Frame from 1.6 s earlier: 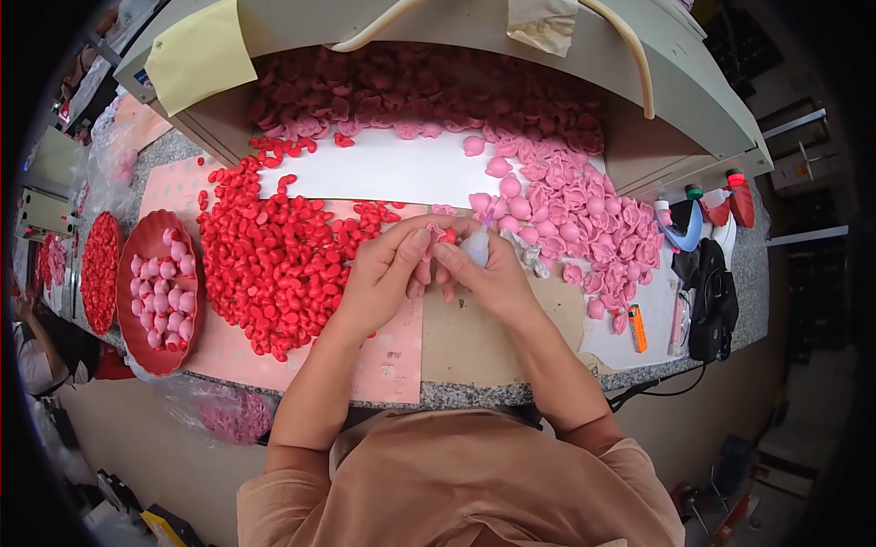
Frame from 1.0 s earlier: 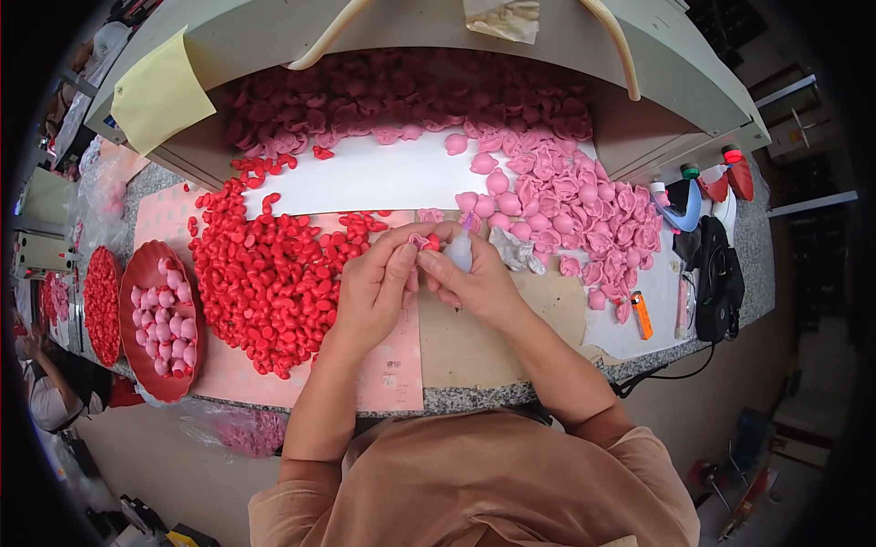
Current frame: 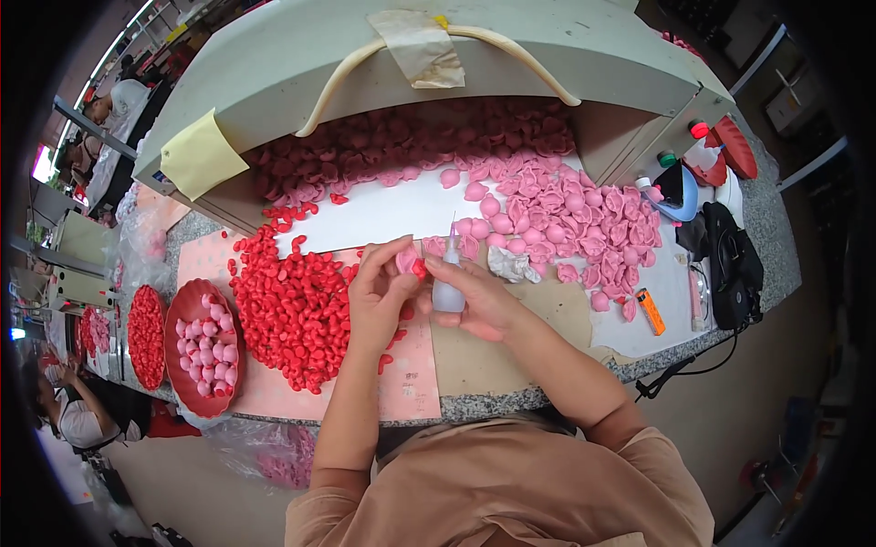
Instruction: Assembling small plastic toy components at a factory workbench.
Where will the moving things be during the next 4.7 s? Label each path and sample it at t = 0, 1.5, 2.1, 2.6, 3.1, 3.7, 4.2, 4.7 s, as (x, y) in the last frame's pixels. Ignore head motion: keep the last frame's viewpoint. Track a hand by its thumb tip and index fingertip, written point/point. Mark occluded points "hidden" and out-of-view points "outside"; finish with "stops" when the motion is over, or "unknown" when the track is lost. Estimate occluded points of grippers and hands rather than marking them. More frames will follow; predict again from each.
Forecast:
translucent glue bottle: (449, 283) (476, 247) (479, 250) (474, 259) (461, 255) (473, 236) (490, 224) (496, 236)
pink toy shell with red feet: (412, 263) (444, 251) (444, 251) (445, 269) (435, 261) (385, 253) (425, 255) (424, 265)
left hand: (408, 270)/(399, 235) (424, 256)/(427, 245) (432, 264)/(420, 271) (435, 281)/(427, 284) (426, 273)/(423, 279) (372, 253)/(379, 225) (388, 249)/(419, 236) (399, 254)/(429, 246)
right hand: (434, 258)/(417, 266) (445, 254)/(447, 246) (453, 257)/(450, 251) (449, 280)/(449, 272) (439, 268)/(436, 268) (448, 249)/(443, 241) (490, 227)/(489, 221) (486, 233)/(494, 236)

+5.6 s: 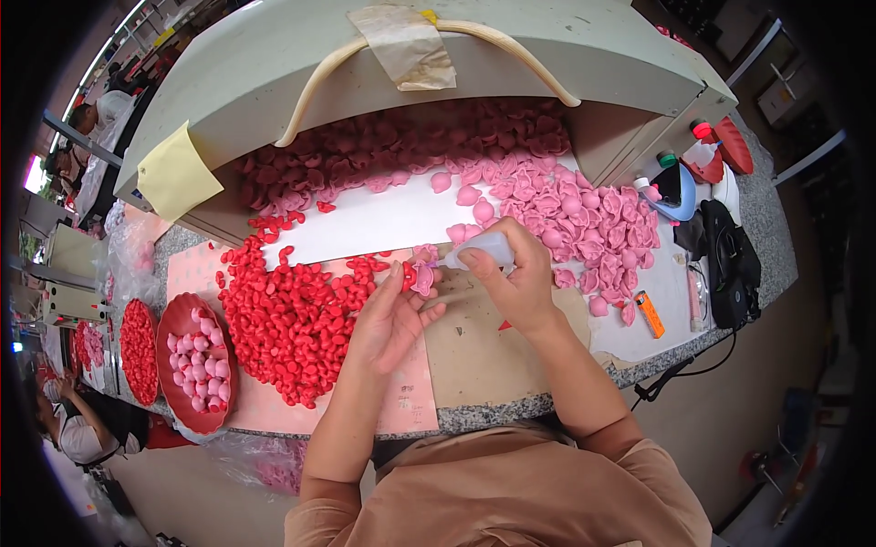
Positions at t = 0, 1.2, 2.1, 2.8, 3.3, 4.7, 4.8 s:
pink toy shell with red feet: (419, 278) (418, 278) (412, 273) (412, 260) stops
left hand: (392, 267)/(422, 259) (391, 267)/(422, 264) (388, 268)/(408, 251) (398, 275)/(404, 238) (394, 272)/(401, 237) stops

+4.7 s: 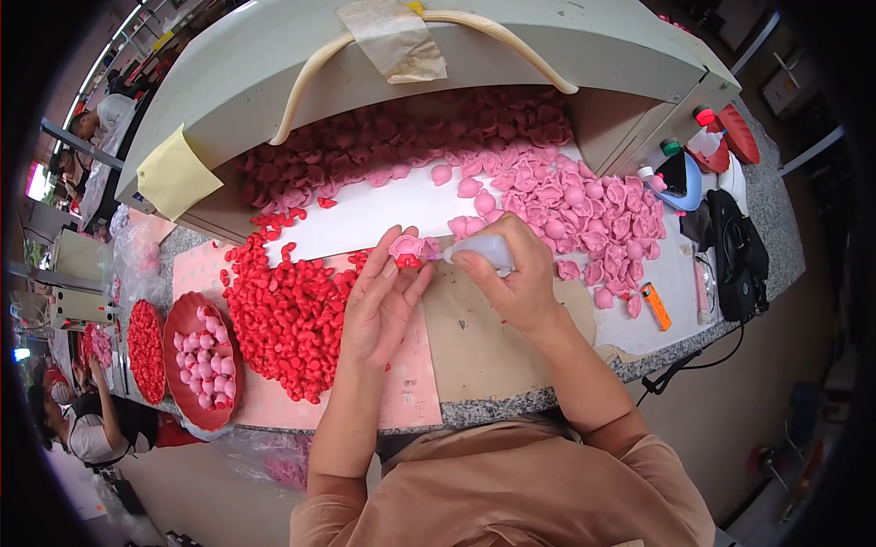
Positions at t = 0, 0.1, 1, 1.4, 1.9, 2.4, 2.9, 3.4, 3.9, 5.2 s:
translucent glue bottle: (480, 252) (485, 246) (494, 235) (526, 213) (482, 244) (568, 210) (557, 240) (513, 334) (509, 327) (481, 287)
pink toy shell with red feet: (407, 252) (408, 250) (409, 254) (365, 247) (353, 246) (346, 247) (358, 245) (360, 242) (372, 242) (430, 273)
pink domed half shell: hidden hidden hidden hidden hidden hidden (512, 246) (463, 329) (471, 326) (435, 269)
left hand: (391, 265)/(397, 230) (390, 264)/(398, 230) (392, 264)/(404, 233) (337, 255)/(363, 230) (324, 254)/(351, 233) (319, 254)/(348, 230) (330, 251)/(361, 226) (328, 248)/(363, 229) (340, 245)/(376, 229) (408, 264)/(434, 249)
right hand: (458, 257)/(477, 244) (464, 249)/(482, 240) (485, 234)/(496, 232) (492, 216)/(505, 212) (472, 249)/(479, 233) (542, 199)/(546, 192) (523, 242)/(526, 232) (494, 334)/(484, 317) (486, 336)/(478, 314) (442, 288)/(435, 255)

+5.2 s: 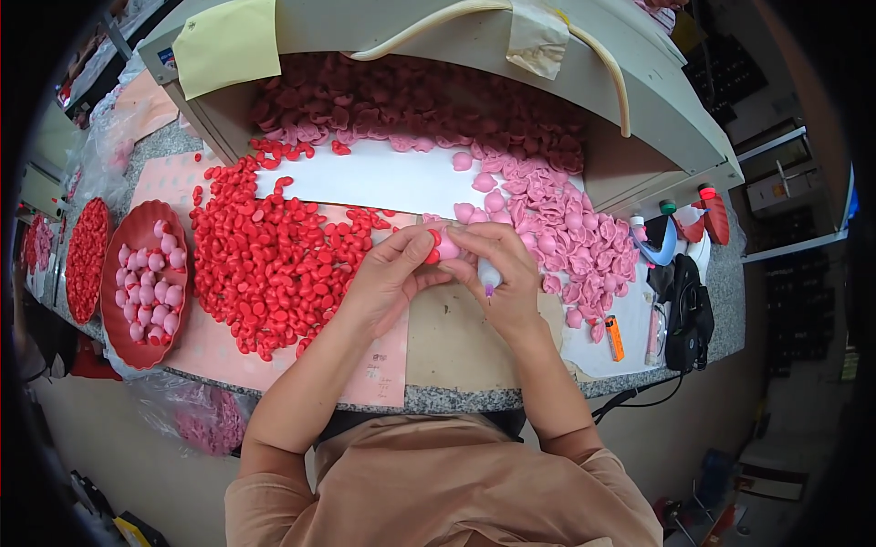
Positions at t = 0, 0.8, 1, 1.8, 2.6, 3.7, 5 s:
pink domed half shell: (448, 245) (456, 253) (452, 261) (448, 264) (442, 257) stops
left hand: (420, 233)/(443, 227) (435, 252)/(439, 246) (443, 266)/(444, 250) (435, 266)/(433, 246) (420, 272)/(416, 250) (413, 274)/(419, 255) (420, 270)/(415, 256)
right hand: (446, 266)/(454, 231) (452, 267)/(452, 240) (445, 279)/(454, 248) (437, 292)/(446, 250) (442, 276)/(447, 242) (453, 278)/(459, 259) (435, 282)/(445, 244)

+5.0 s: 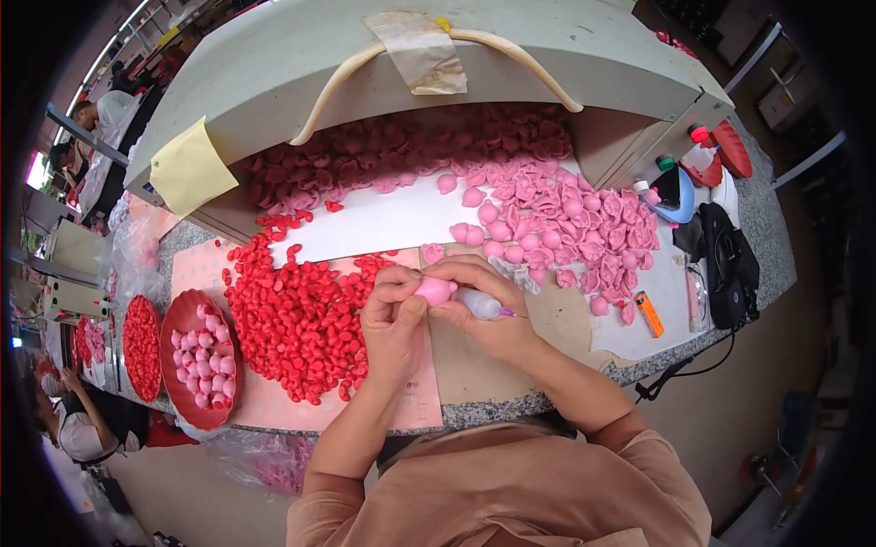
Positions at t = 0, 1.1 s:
pink toy shell with red feet: (431, 291) (432, 272)
left hand: (420, 304)/(411, 293) (437, 293)/(413, 254)
right hand: (435, 313)/(434, 276) (451, 282)/(435, 258)

